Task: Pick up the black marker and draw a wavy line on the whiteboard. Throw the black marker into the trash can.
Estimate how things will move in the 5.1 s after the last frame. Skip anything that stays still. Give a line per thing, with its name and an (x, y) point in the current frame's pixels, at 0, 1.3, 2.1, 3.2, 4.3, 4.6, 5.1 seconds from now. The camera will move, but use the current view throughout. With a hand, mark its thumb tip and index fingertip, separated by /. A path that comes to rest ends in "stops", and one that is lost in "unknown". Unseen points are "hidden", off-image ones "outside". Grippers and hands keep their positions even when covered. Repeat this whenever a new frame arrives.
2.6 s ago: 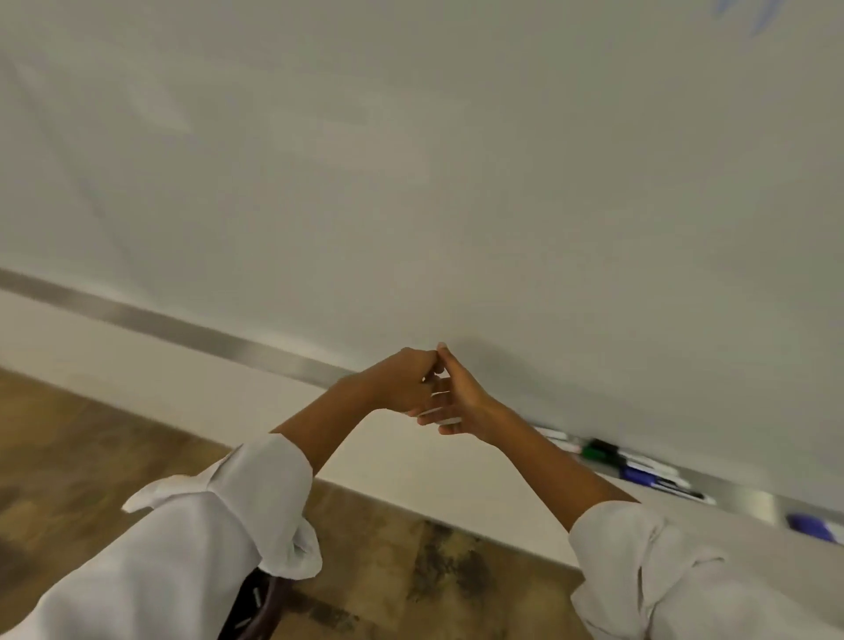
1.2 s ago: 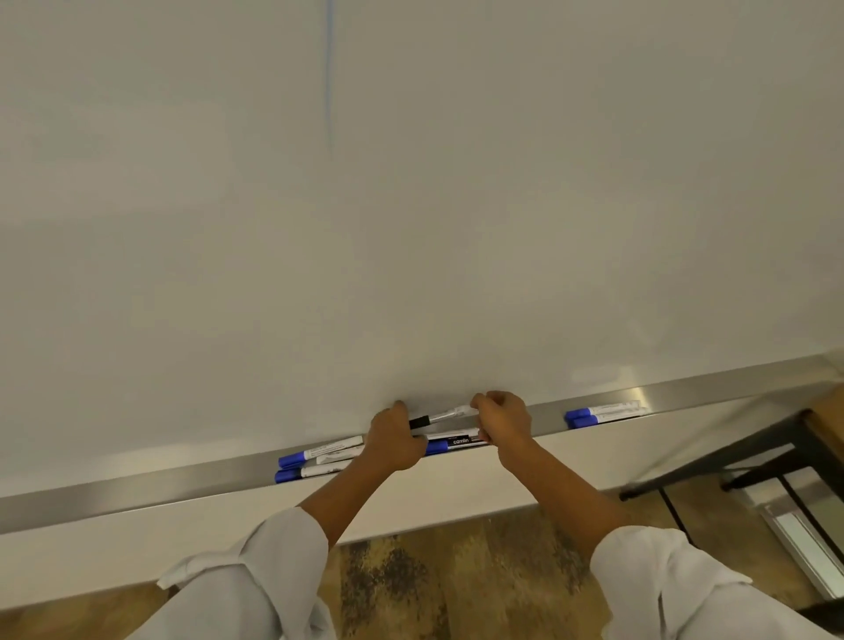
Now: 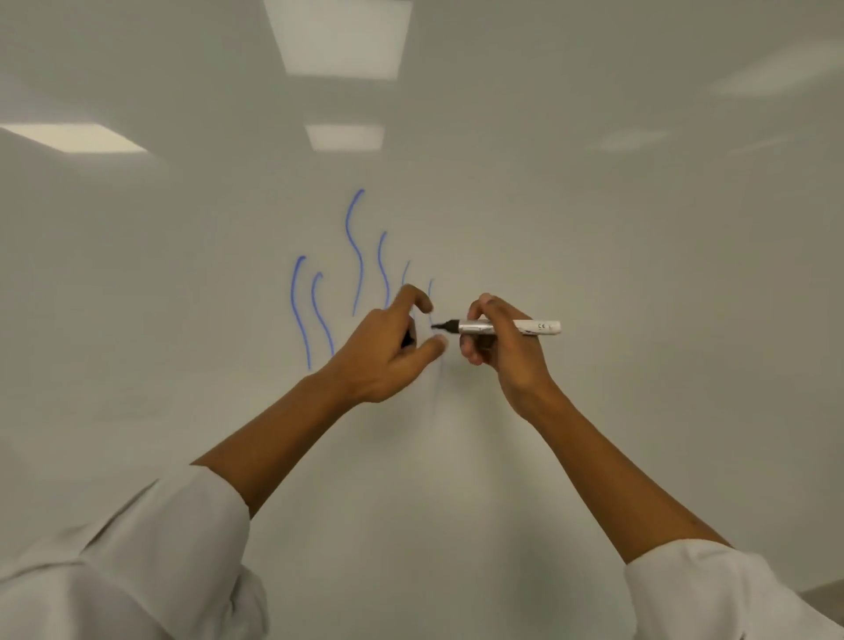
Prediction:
black marker with silver-white barrel: (498, 327) (488, 312) (461, 389) (191, 601) hidden hidden hidden
left hand: (443, 330)/(433, 314) (414, 277)/(416, 262) (411, 388)/(417, 378) (178, 632)/(191, 608) outside outside outside
right hand: (480, 302)/(468, 325) (473, 302)/(476, 300) (447, 381)/(432, 385) (222, 557)/(200, 595) outside outside outside

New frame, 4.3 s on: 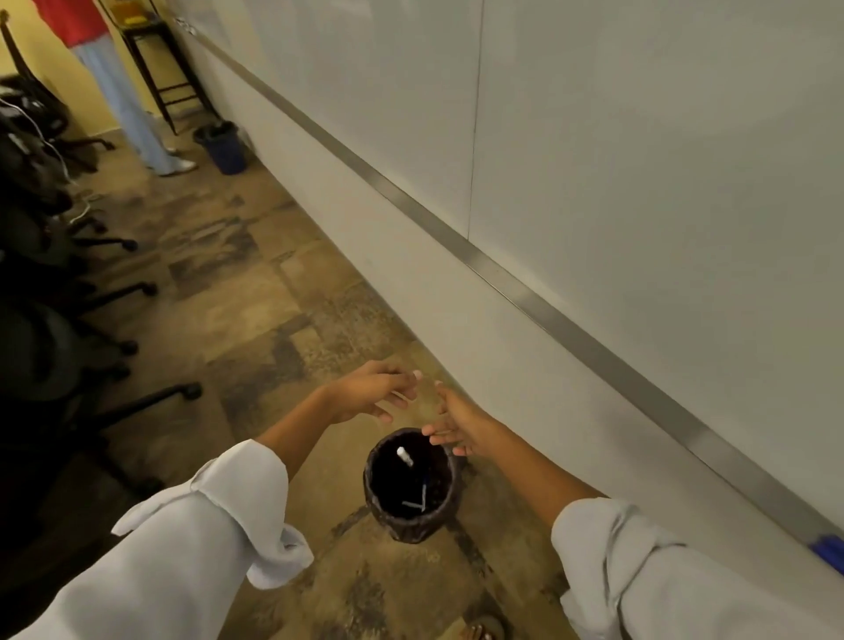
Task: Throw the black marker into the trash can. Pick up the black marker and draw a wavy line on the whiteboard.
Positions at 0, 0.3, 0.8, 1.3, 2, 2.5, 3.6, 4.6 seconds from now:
left hand: (421, 376)/(418, 387) (485, 351)/(475, 379) outside/(804, 497) outside outside outside unknown
right hand: (434, 381)/(429, 412) (503, 366)/(479, 404) outside/(784, 487) outside outside outside unknown

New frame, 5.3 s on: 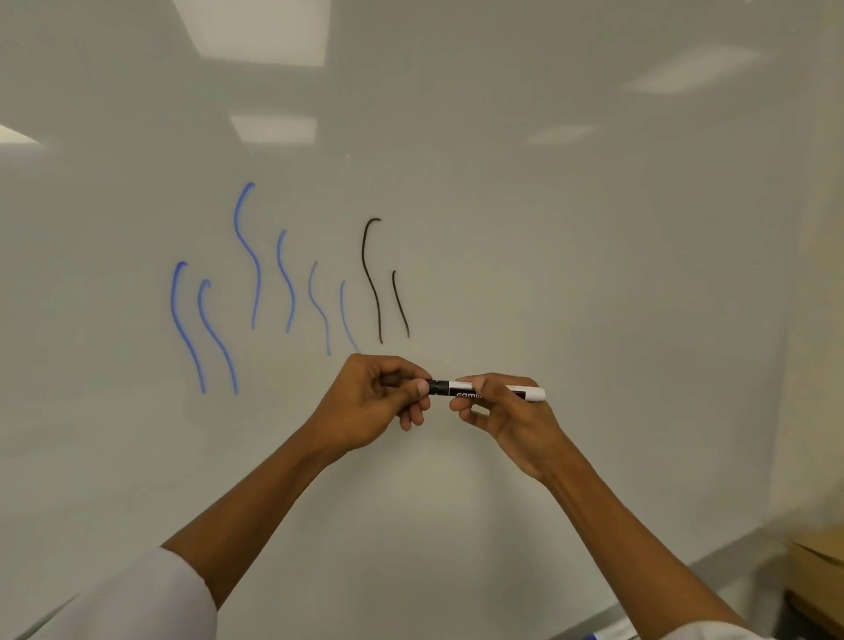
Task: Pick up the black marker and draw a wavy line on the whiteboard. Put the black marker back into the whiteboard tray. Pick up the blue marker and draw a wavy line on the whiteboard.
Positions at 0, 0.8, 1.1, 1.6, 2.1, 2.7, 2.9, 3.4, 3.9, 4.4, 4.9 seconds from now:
black marker with black label: (480, 391) (575, 559) (599, 612) (597, 619) stops
blue marker with black label: outside outside outside outside outside outside outside outside (444, 610) (255, 518) (126, 337)
left hand: (423, 383)/(432, 384) (544, 584)/(544, 582) (571, 638)/(573, 634) outside/(573, 637) outside/(563, 633) outside outside outside (421, 634)/(425, 616) (236, 534)/(256, 522) outside
right hand: (478, 377)/(457, 382) (594, 531)/(592, 548) (621, 584)/(631, 592) (633, 610)/(626, 598) (638, 619)/(625, 612) (628, 608)/(622, 595) (576, 635)/(571, 634) outside (427, 612)/(441, 622) (240, 506)/(242, 527) (104, 326)/(109, 322)

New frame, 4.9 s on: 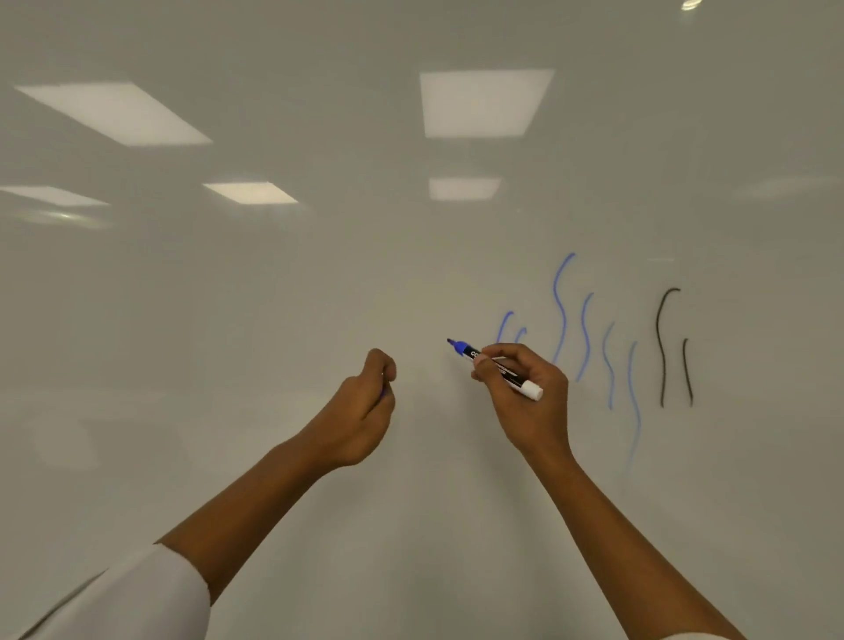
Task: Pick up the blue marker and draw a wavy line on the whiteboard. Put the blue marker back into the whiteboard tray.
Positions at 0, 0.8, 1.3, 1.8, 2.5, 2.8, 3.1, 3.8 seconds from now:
blue marker with black label: (496, 369) (485, 385) (542, 433) (537, 480) (613, 524) (700, 566) outside outside
left hand: (386, 393)/(394, 389) (414, 397)/(399, 365) (441, 433)/(437, 416) (475, 474)/(481, 460) (539, 462)/(540, 506) (617, 513)/(615, 556) outside outside
right hand: (479, 358)/(481, 356) (470, 374)/(475, 365) (530, 423)/(518, 426) (531, 467)/(516, 474) (583, 495)/(569, 505) (656, 538)/(649, 552) outside outside

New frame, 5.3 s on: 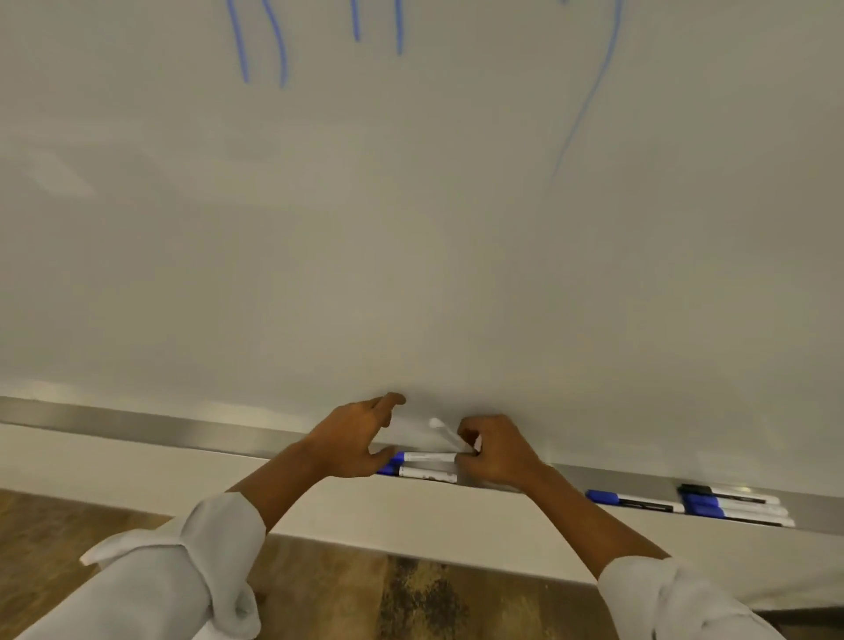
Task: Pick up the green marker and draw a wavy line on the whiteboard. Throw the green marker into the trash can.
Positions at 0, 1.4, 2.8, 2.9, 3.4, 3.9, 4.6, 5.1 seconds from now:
green marker: (456, 439) outside outside outside outside outside outside outside
left hand: (398, 451)/(404, 399) outside (87, 147)/(106, 135) (83, 159)/(106, 153) (73, 202)/(98, 189) (66, 296)/(80, 288) outside outside
right hand: (463, 459)/(467, 456) outside (134, 136)/(95, 141) (131, 138)/(92, 142) (90, 149)/(66, 166) (77, 261)/(61, 273) outside/(4, 623) outside

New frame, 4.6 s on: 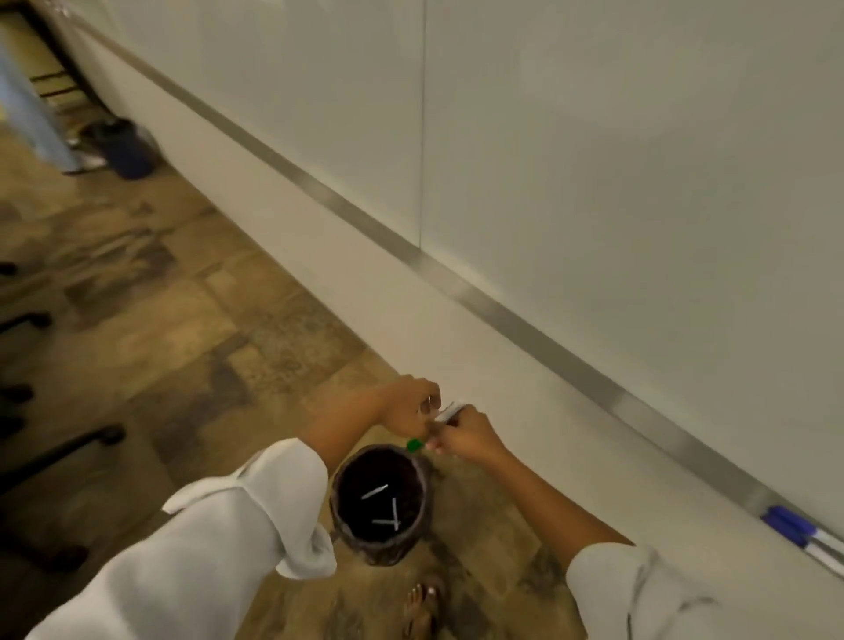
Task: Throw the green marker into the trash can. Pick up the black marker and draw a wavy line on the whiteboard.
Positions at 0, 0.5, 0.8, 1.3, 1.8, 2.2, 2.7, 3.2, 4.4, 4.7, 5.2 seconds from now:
green marker: (438, 424) (393, 453) (393, 453) hidden hidden hidden hidden hidden hidden hidden hidden
white marker with black tip and blue cap: (814, 530) (814, 530) (814, 530) (814, 530) (814, 530) (811, 545) outside outside outside outside outside
left hand: (431, 432)/(437, 404) (407, 424)/(402, 379) (478, 415)/(481, 379) (744, 495)/(760, 470) (797, 559)/(824, 538) (793, 539)/(806, 526) outside outside unknown
right hand: (428, 423)/(431, 443) (402, 451)/(403, 455) (472, 433)/(473, 426) (722, 499)/(724, 490) outside outside outside outside outside unknown

